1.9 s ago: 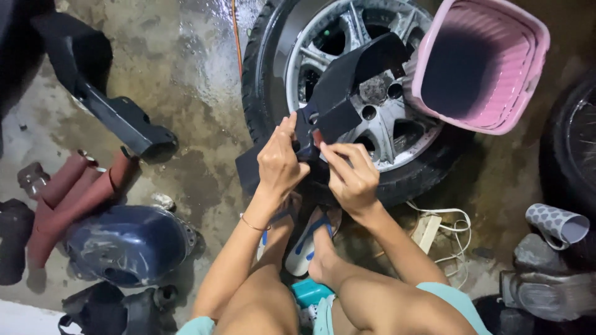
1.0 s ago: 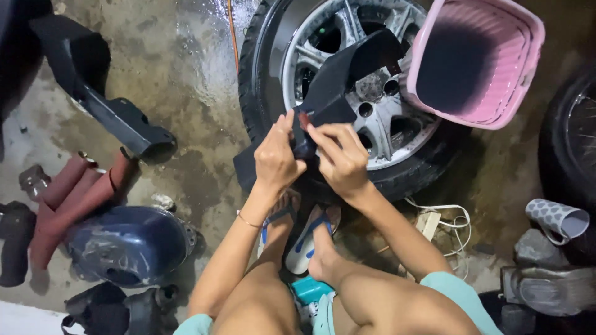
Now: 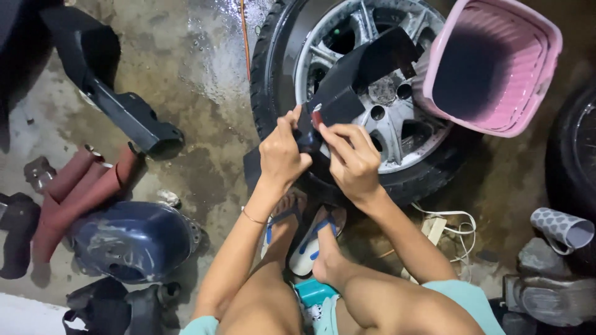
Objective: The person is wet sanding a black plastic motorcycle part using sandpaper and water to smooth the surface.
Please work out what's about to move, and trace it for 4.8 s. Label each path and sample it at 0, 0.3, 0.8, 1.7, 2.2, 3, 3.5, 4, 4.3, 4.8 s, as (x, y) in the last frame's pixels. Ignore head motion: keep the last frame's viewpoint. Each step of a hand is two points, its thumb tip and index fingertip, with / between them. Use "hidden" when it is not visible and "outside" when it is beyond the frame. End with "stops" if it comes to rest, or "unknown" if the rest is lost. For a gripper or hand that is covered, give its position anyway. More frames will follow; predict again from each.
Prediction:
small folded red sandpaper: (317, 119) (308, 110) (303, 101) (315, 119) (312, 109) (301, 105) (309, 115) (302, 102) (308, 110) (309, 104)
left hand: (295, 147)/(297, 122) (294, 146)/(299, 109) (293, 147)/(298, 111) (296, 138)/(295, 115) (299, 143)/(304, 117) (292, 143)/(296, 120) (295, 139)/(293, 116) (297, 138)/(301, 114) (294, 136)/(292, 119) (302, 141)/(306, 116)
right hand: (332, 130)/(317, 125) (325, 120)/(311, 116) (318, 111)/(305, 107) (330, 132)/(316, 127) (326, 120)/(313, 115) (317, 115)/(301, 109) (324, 128)/(308, 121) (316, 112)/(303, 108) (324, 123)/(310, 118) (323, 117)/(309, 110)

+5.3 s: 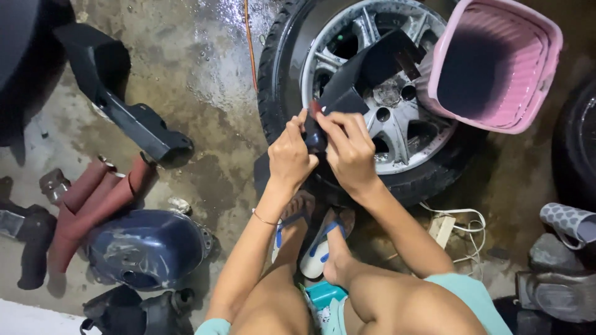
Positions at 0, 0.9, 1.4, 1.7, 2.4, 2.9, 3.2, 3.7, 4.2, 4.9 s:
small folded red sandpaper: (316, 109) (323, 120) (313, 108) (318, 113) (312, 114) (306, 106) (310, 112) (308, 102) (313, 109) (301, 97)
left hand: (301, 144)/(305, 123) (303, 145)/(306, 126) (302, 145)/(305, 124) (303, 146)/(304, 124) (298, 141)/(302, 121) (310, 135)/(298, 116) (299, 133)/(298, 119) (295, 137)/(303, 122) (296, 140)/(299, 125) (300, 134)/(301, 127)
right hand: (332, 121)/(316, 114) (339, 131)/(323, 125) (331, 119)/(315, 110) (332, 123)/(315, 116) (325, 127)/(313, 119) (315, 116)/(307, 109) (323, 123)/(312, 118) (325, 112)/(309, 106) (329, 122)/(314, 114) (316, 108)/(302, 102)

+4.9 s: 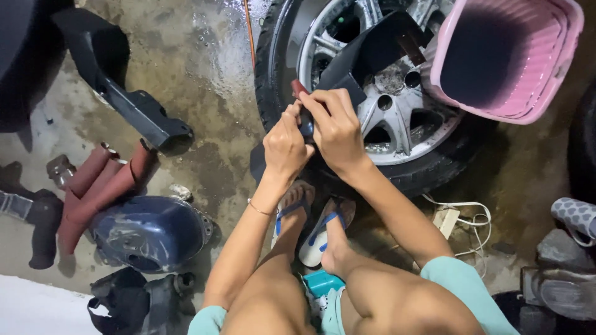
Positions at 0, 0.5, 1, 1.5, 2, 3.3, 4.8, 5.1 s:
black plastic motorcycle part: (335, 80) (335, 90) (316, 80) (326, 87) (326, 86) (330, 81) stops
small folded red sandpaper: (299, 88) (399, 125) (493, 68) (486, 71) (461, 85) (328, 101) (321, 108) (328, 102)
left hand: (299, 126)/(300, 119) (296, 137)/(298, 122) (283, 129)/(279, 101) (301, 142)/(299, 96) (301, 142)/(301, 94) (299, 141)/(310, 95) stops
right hand: (314, 100)/(300, 94) (406, 128)/(397, 124) (503, 84)/(502, 69) (503, 84)/(501, 69) (495, 86)/(471, 79) (338, 111)/(337, 105) (331, 117)/(331, 112) (335, 114)/(335, 111)

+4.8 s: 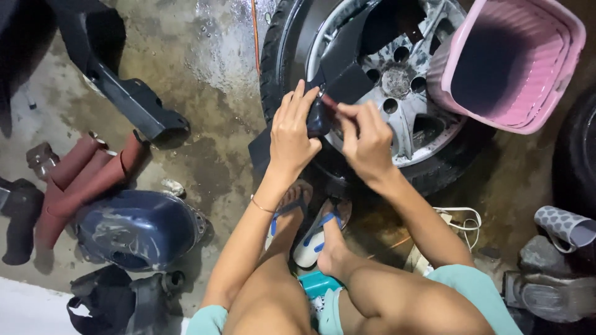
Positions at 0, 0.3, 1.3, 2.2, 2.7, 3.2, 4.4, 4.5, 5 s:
small folded red sandpaper: (331, 103) (338, 98) (331, 101) (324, 101) (328, 99) (330, 104) (381, 130) (382, 123) (342, 116)
right hand: (339, 113)/(340, 109) (344, 110)/(346, 107) (337, 112)/(339, 108) (329, 110)/(328, 105) (334, 110)/(334, 104) (336, 113)/(337, 109) (388, 137)/(388, 129) (388, 131)/(390, 122) (341, 123)/(349, 119)

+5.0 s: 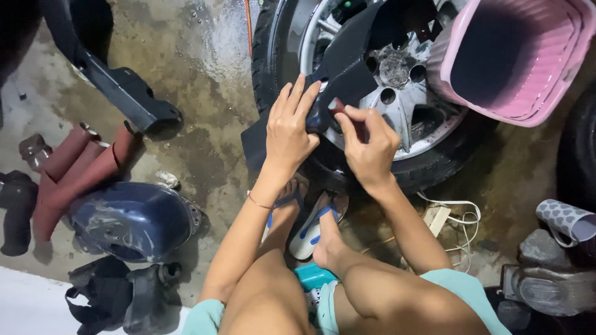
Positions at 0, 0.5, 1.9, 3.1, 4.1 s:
right hand: (337, 116)/(345, 112) (333, 113)/(342, 112) (348, 114)/(358, 111) (342, 109)/(368, 124) (335, 115)/(360, 128)

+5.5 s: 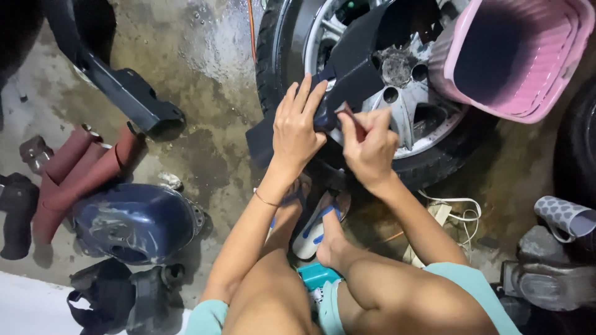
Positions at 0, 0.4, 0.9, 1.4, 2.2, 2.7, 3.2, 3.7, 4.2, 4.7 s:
small folded red sandpaper: (347, 115) (352, 111) (348, 119) (352, 113) (368, 114) (368, 108) (360, 108) (391, 91) (371, 108) (357, 111)
right hand: (339, 115)/(365, 126) (342, 114)/(366, 119) (340, 117)/(365, 124) (342, 114)/(370, 121) (359, 106)/(384, 120) (358, 103)/(381, 116) (352, 108)/(373, 117) (388, 85)/(418, 92) (365, 100)/(388, 112) (351, 110)/(377, 123)

